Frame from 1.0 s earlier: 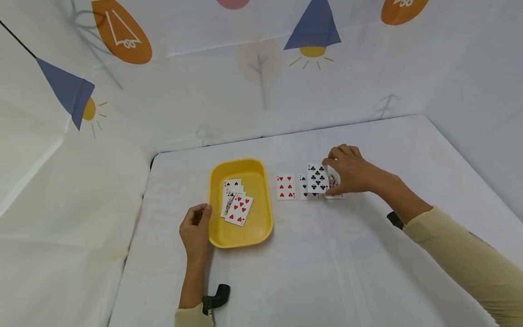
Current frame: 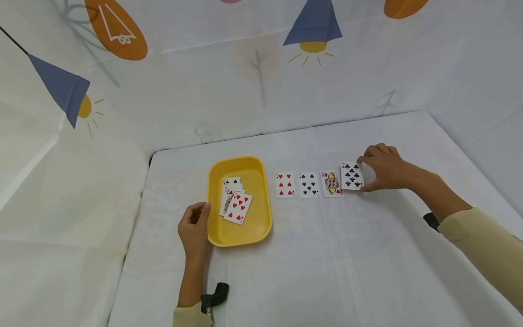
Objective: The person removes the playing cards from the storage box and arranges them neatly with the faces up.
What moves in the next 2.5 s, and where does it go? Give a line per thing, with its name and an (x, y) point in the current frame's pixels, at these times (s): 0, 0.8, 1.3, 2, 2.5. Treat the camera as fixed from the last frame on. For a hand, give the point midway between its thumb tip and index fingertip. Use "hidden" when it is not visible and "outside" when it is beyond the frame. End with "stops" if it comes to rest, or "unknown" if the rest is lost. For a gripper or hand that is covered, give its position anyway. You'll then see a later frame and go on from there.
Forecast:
right hand: (363, 178) (366, 183) (364, 180) (337, 179) (305, 187)

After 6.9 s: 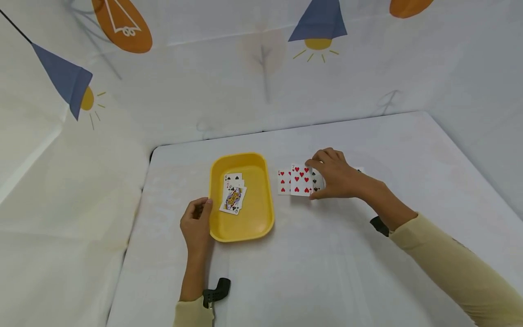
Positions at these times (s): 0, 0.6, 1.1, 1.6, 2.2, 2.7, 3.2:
seven of hearts playing card: (301, 181) (330, 181) (355, 177) (372, 178) (382, 178) stops
right hand: (310, 183) (339, 183) (365, 180) (382, 180) (392, 181) stops

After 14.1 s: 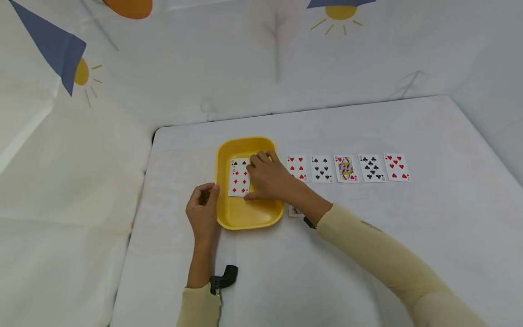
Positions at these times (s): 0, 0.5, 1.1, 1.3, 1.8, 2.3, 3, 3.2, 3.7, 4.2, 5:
six of diamonds playing card: hidden (239, 181) (239, 182) (241, 181) (246, 179) (252, 178) (261, 179) (265, 178) (271, 176) (278, 176) (297, 183)

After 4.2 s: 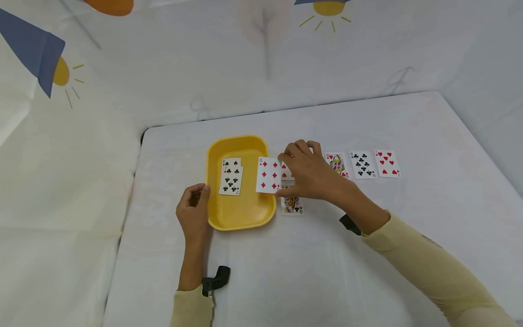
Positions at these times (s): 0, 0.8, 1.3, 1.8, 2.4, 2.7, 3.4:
six of diamonds playing card: (269, 175) (288, 182) (301, 186) (310, 190) (318, 194) stops
right hand: (279, 180) (299, 187) (313, 191) (321, 195) (330, 199) stops

